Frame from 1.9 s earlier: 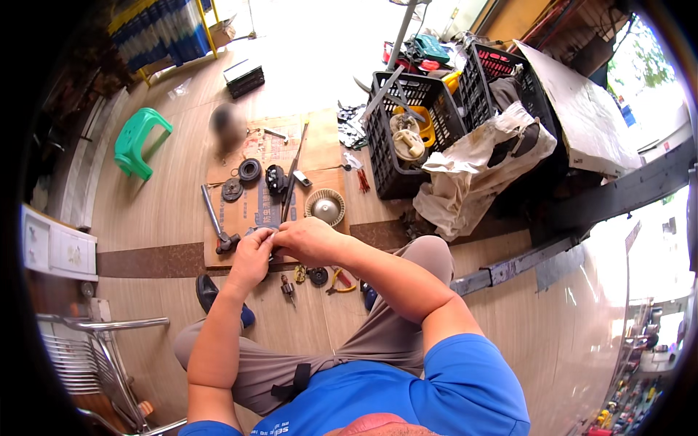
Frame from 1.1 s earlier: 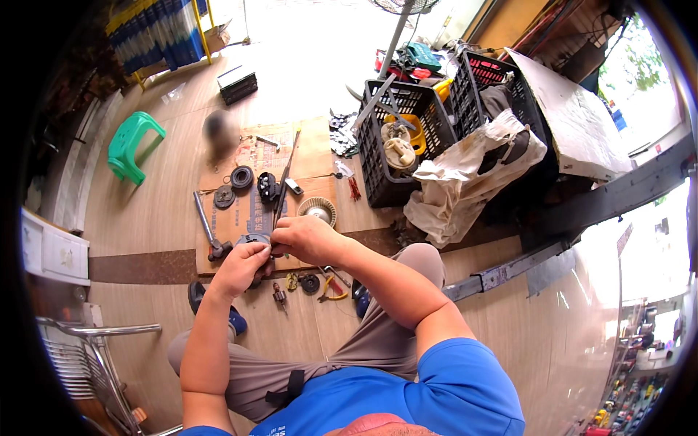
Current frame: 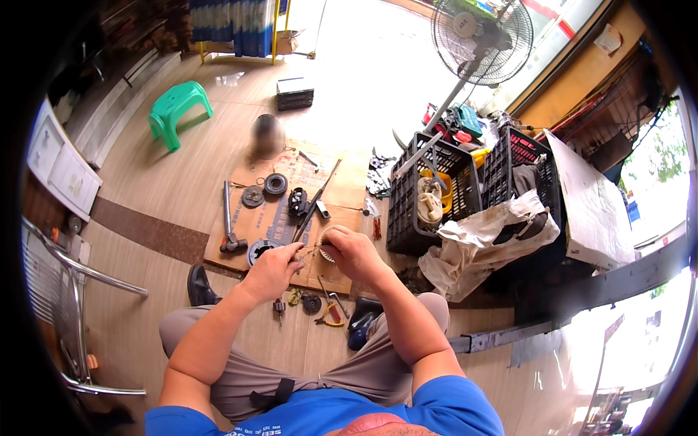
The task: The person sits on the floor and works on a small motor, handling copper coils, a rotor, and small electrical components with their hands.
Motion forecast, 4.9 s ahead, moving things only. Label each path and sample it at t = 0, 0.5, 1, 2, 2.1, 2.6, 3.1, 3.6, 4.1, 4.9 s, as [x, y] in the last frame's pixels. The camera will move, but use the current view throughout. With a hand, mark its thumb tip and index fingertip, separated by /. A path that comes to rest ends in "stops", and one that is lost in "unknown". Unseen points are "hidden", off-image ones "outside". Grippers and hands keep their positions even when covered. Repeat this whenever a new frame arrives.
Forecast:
copper wire coil: [311, 251] [312, 252] [312, 248] [314, 247] [314, 247] [314, 257] [313, 249] [312, 250] [298, 238] [291, 247]
left hand: [303, 262]/[300, 245] [300, 263]/[304, 256] [296, 258]/[303, 247] [291, 254]/[300, 244] [291, 254]/[298, 247] [303, 267]/[311, 260] [306, 252]/[310, 249] [308, 256]/[308, 253] [294, 239]/[296, 242] [284, 233]/[294, 242]
right hand: [326, 248]/[329, 243] [319, 254]/[324, 249] [326, 250]/[330, 246] [330, 246]/[335, 242] [329, 248]/[333, 243] [319, 263]/[319, 256] [325, 252]/[323, 245] [319, 252]/[324, 250] [307, 253]/[301, 239] [295, 260]/[294, 255]

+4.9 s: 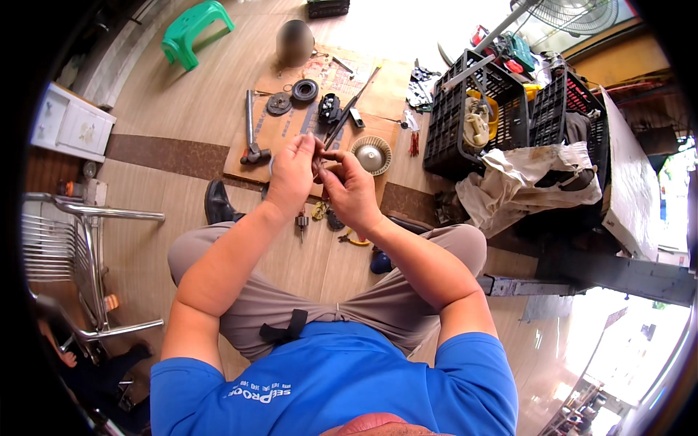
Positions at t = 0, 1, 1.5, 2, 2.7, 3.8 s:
copper wire coil: [318, 156] [319, 170] [338, 173] [347, 180] [332, 157] [317, 171]
left hand: [311, 139]/[322, 150] [307, 133]/[312, 152] [336, 169]/[340, 183] [346, 180]/[349, 195] [321, 144]/[322, 148] [311, 134]/[323, 146]
right hand: [322, 171]/[322, 165] [332, 193]/[334, 187] [342, 179]/[349, 174] [353, 179]/[358, 174] [341, 163]/[342, 164] [320, 182]/[320, 181]

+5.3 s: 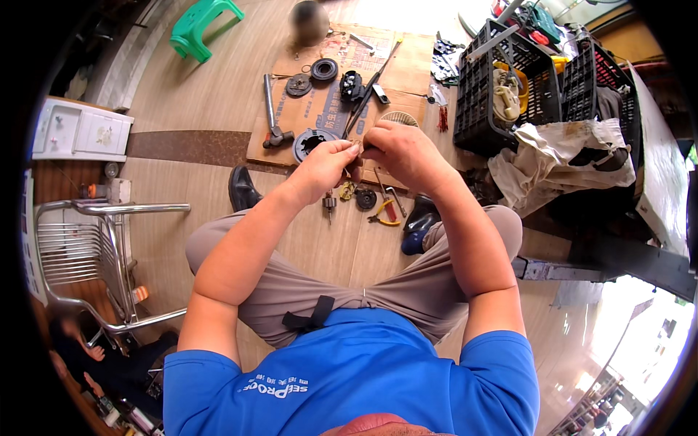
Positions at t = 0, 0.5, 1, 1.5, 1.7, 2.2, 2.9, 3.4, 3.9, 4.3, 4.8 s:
copper wire coil: [361, 149] [361, 149] [361, 133] [344, 131] [356, 143] [336, 143] [322, 163] [343, 158] [361, 151] stops
left hand: [356, 144]/[360, 160] [363, 155]/[366, 160] [358, 135]/[353, 141] [342, 125]/[350, 133] [351, 129]/[357, 134] [322, 114]/[341, 124] [285, 97]/[302, 109] [330, 121]/[340, 139] [357, 144]/[358, 168] [361, 165]/[362, 175] [358, 157]/[354, 159]
right hand: [365, 156]/[371, 147] [368, 147]/[379, 139] [368, 138]/[368, 132] [353, 144]/[344, 125] [352, 147]/[345, 142] [344, 150]/[343, 145] [332, 168]/[338, 165] [357, 171]/[366, 166] [366, 157]/[374, 149] [369, 156]/[372, 150] [372, 155]/[369, 150]

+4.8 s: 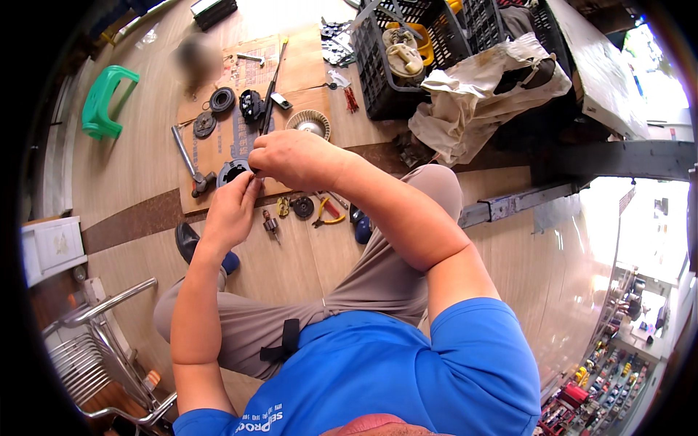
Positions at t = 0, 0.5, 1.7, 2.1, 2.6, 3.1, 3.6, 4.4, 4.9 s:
copper wire coil: [256, 174] [256, 172] [241, 163] [230, 164] [228, 178] [225, 191] [225, 200] [253, 173] [251, 174]
left hand: [257, 179]/[258, 182] [257, 179]/[258, 185] [236, 158]/[246, 171] [226, 160]/[243, 167] [213, 162]/[233, 166] [172, 157]/[190, 162] [180, 153]/[199, 166] [251, 166]/[265, 176] [247, 165]/[264, 176]
right hand: [270, 173]/[266, 169] [272, 169]/[265, 167] [249, 163]/[249, 158] [245, 172]/[233, 160] [241, 181]/[244, 157] [235, 194]/[237, 189] [242, 204]/[237, 197] [264, 189]/[264, 185] [257, 194]/[257, 181]

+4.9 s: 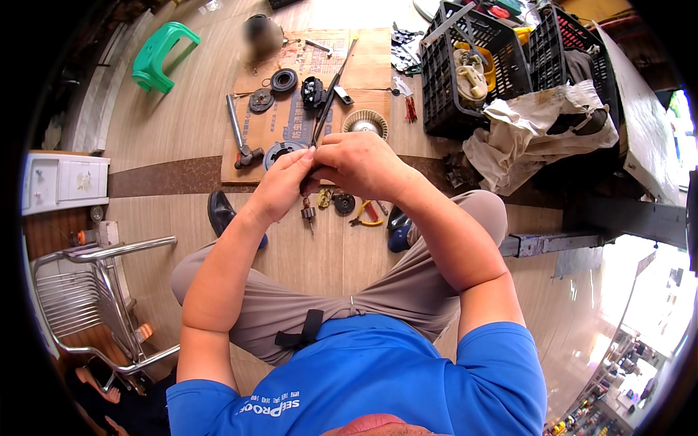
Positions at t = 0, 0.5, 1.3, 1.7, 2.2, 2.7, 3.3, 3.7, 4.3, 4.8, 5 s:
copper wire coil: [314, 159] [321, 156] [320, 159] [317, 154] [301, 152] [311, 156] [296, 169] [289, 183] [310, 159] [318, 159] [333, 160]
left hand: [312, 149]/[326, 164] [314, 152]/[326, 171] [320, 167]/[319, 166] [315, 162]/[312, 160] [290, 137]/[299, 147] [305, 141]/[310, 145] [265, 127]/[282, 137] [252, 123]/[274, 139] [301, 141]/[308, 159] [317, 151]/[325, 166] [327, 150]/[330, 179]
right hand: [317, 180]/[320, 167] [328, 163]/[333, 154] [341, 163]/[337, 160] [327, 156]/[335, 152] [307, 162]/[296, 147] [308, 166]/[307, 151] [303, 171]/[302, 173] [296, 189]/[296, 186] [325, 181]/[330, 176] [325, 174]/[326, 160] [338, 163]/[340, 155]

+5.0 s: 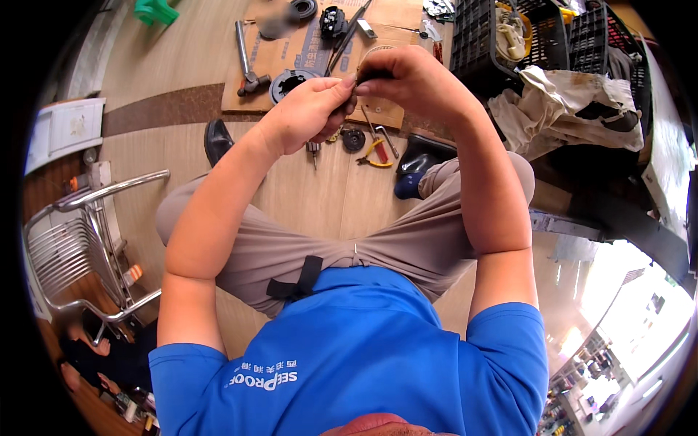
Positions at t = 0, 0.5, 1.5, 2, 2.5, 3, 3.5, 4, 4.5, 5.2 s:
copper wire coil: [356, 86] [340, 91] [330, 109] [326, 99] [332, 87] [336, 95] [335, 87] [337, 91] [336, 94] [335, 108]
left hand: [350, 74]/[349, 107] [337, 69]/[346, 117] [324, 115]/[323, 132] [307, 111]/[310, 105] [293, 91]/[307, 106] [312, 102]/[316, 119] [310, 98]/[307, 94] [310, 103]/[306, 99] [306, 107]/[305, 103] [325, 113]/[325, 116]
right hand: [362, 90]/[365, 82] [349, 97]/[352, 85] [350, 111]/[349, 109] [358, 103]/[357, 98] [376, 85]/[370, 79] [374, 88]/[367, 80] [363, 85]/[366, 80] [358, 91]/[364, 84] [359, 91]/[367, 88] [353, 112]/[355, 107]

